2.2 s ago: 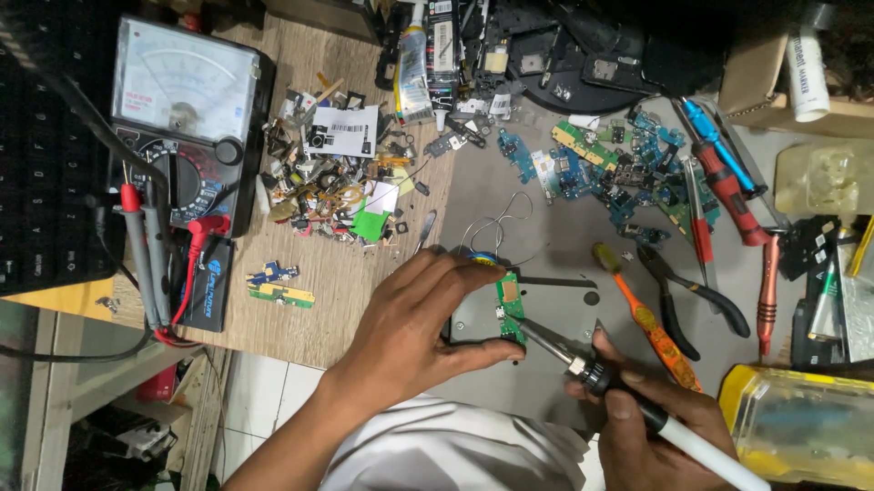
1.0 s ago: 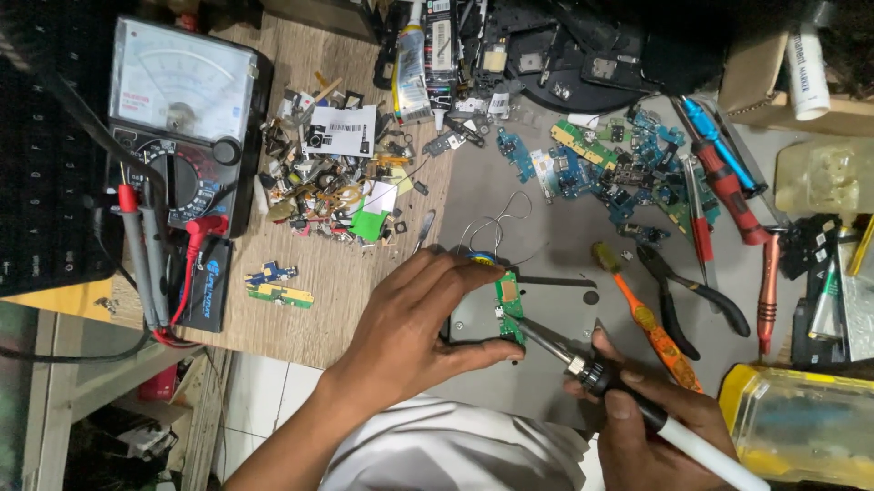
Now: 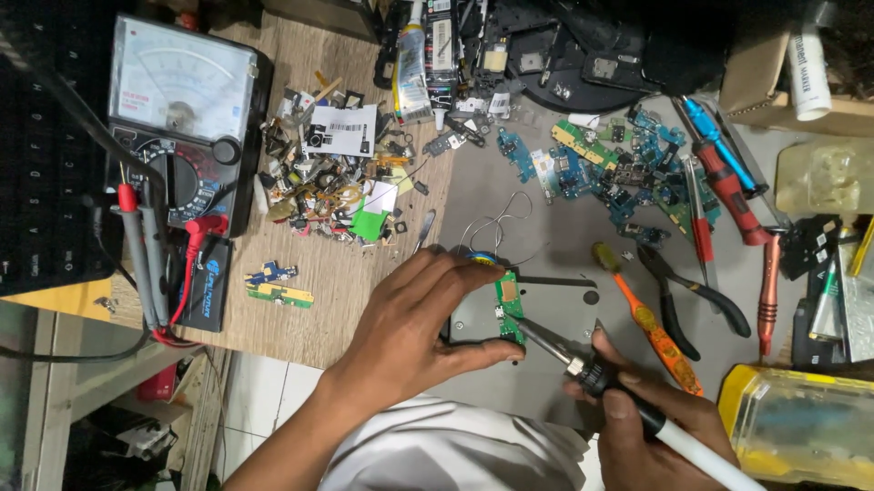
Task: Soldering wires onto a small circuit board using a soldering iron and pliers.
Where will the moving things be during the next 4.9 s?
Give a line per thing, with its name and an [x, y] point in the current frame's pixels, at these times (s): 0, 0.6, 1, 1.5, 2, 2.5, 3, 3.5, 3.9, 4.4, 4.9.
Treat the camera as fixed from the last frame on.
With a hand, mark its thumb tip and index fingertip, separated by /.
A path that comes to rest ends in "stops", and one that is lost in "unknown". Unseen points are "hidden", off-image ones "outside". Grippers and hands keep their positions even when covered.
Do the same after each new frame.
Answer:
right hand: [608, 376]/[598, 337] [608, 376]/[597, 339] [611, 376]/[597, 342] [616, 378]/[594, 360] [612, 377]/[593, 357] [611, 379]/[595, 345] [607, 384]/[595, 338] [608, 383]/[594, 338] [607, 380]/[593, 339] [607, 381]/[595, 338] [619, 376]/[597, 348]

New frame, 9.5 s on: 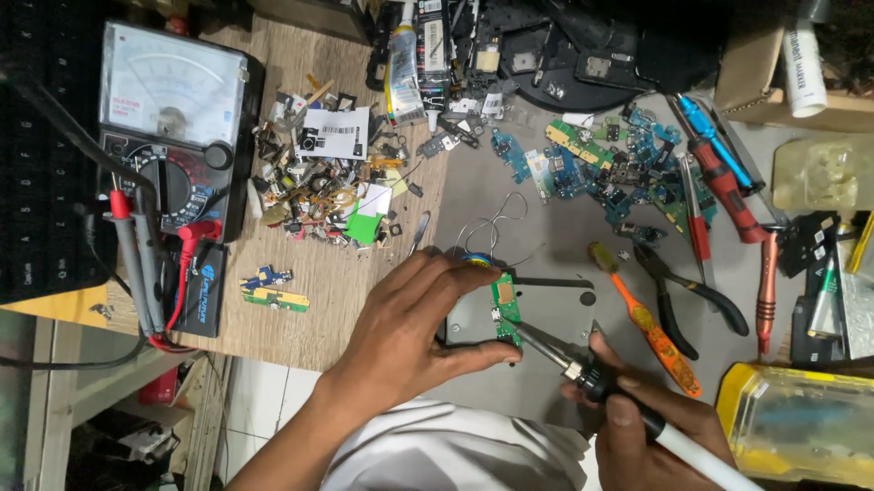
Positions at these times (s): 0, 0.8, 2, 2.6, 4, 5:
white-handled soldering iron: [662, 434] [660, 434] [659, 433] [670, 436] outside outside
right hand: [611, 385]/[592, 342] [609, 385]/[593, 343] [613, 388]/[594, 337] [624, 381]/[594, 359] outside outside

